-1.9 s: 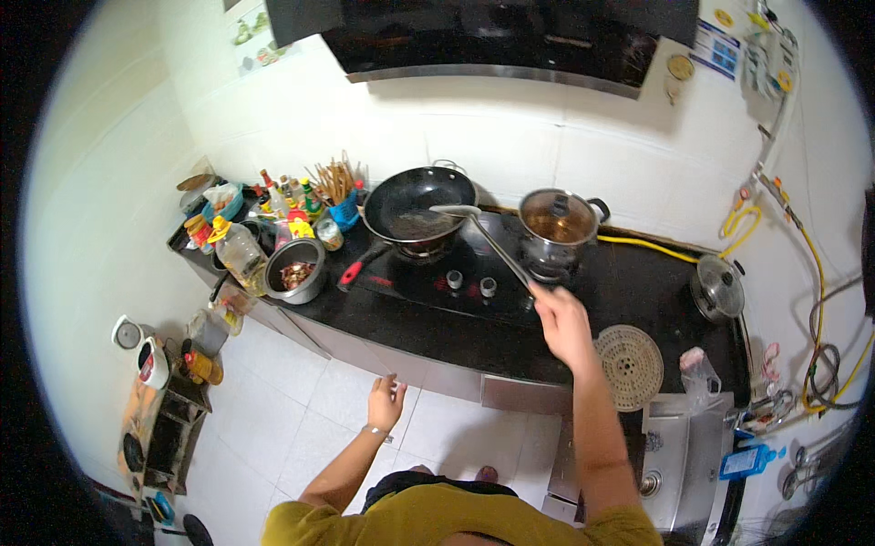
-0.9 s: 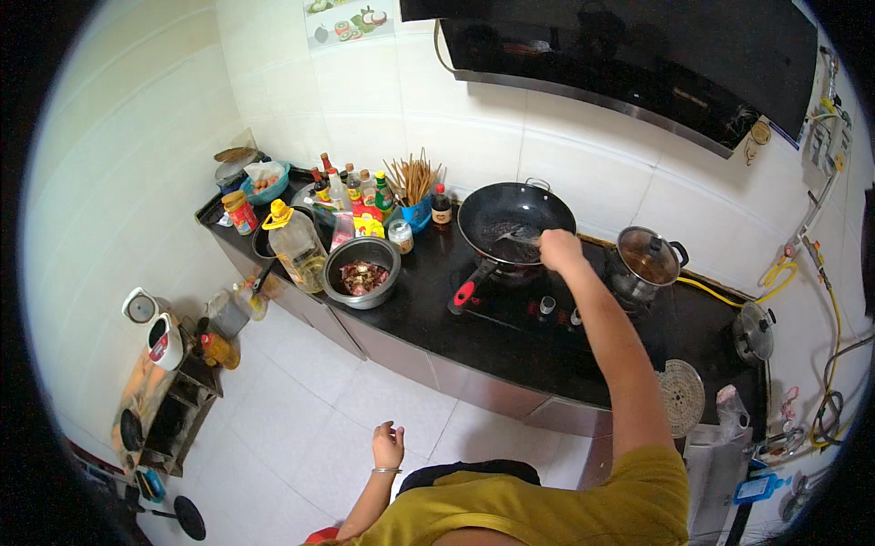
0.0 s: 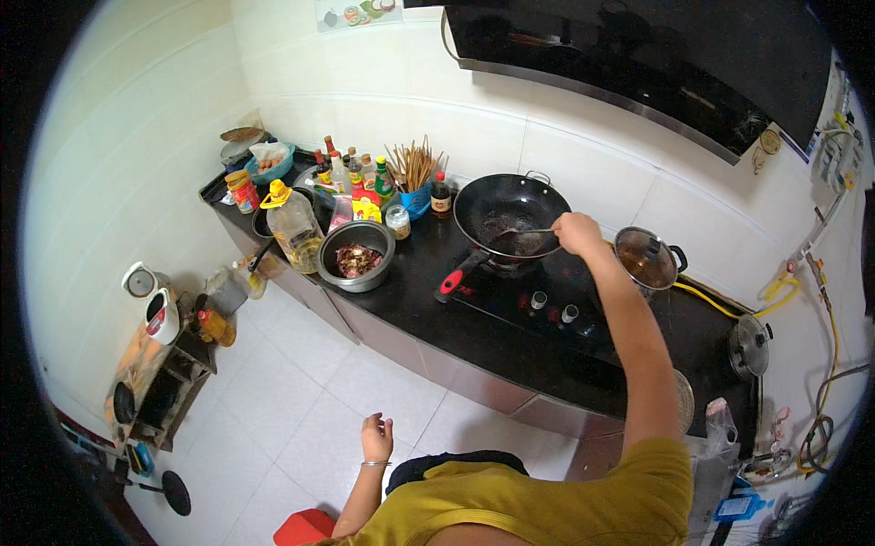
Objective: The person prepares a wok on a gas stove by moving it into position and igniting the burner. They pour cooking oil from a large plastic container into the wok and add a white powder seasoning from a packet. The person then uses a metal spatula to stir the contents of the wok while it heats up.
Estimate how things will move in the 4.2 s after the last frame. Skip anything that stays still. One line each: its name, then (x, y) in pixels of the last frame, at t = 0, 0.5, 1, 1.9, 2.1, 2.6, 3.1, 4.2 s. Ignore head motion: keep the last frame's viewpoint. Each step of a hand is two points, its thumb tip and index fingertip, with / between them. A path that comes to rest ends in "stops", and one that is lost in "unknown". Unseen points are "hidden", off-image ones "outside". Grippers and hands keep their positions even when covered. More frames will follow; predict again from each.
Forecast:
metal spatula: (525, 232) (515, 217) (538, 226) (528, 231) (541, 238) (509, 215) (543, 234) (530, 214)
right hand: (562, 235)/(556, 233) (547, 226)/(541, 223) (578, 224)/(573, 224) (567, 230)/(560, 229) (576, 235)/(569, 234) (539, 226)/(534, 223) (579, 228)/(573, 229) (558, 224)/(554, 222)

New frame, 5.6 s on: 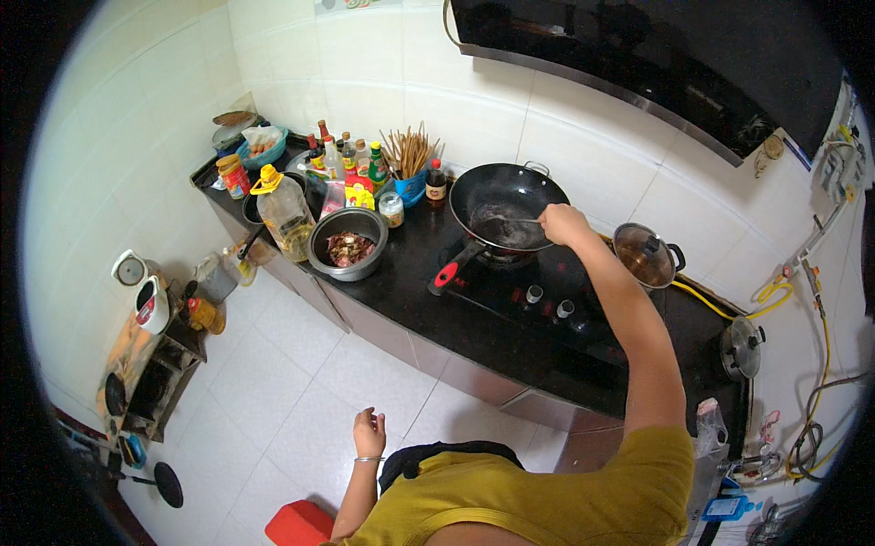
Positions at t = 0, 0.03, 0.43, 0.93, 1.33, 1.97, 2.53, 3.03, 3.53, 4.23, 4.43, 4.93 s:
metal spatula: (513, 220) (511, 217) (524, 228) (524, 230) (520, 200) (532, 200) (527, 224) (514, 211) (527, 199) (520, 199) (511, 214) (522, 192)
left hand: (381, 416)/(373, 412) (381, 416)/(374, 411) (379, 421)/(371, 417) (405, 357)/(400, 353) (446, 260)/(448, 269) (471, 274)/(477, 278) (470, 270)/(473, 274) (473, 270)/(469, 273) (474, 267)/(470, 274) (474, 269)/(473, 271) (476, 270)/(466, 270) (476, 278)/(465, 277)
right hand: (549, 228)/(544, 222) (549, 227)/(545, 222) (561, 232)/(555, 230) (562, 234)/(557, 232) (543, 215)/(540, 213) (558, 219)/(557, 217) (567, 229)/(560, 227) (551, 231)/(547, 230) (553, 217)/(549, 212) (548, 219)/(542, 215) (550, 232)/(542, 229) (556, 216)/(548, 211)

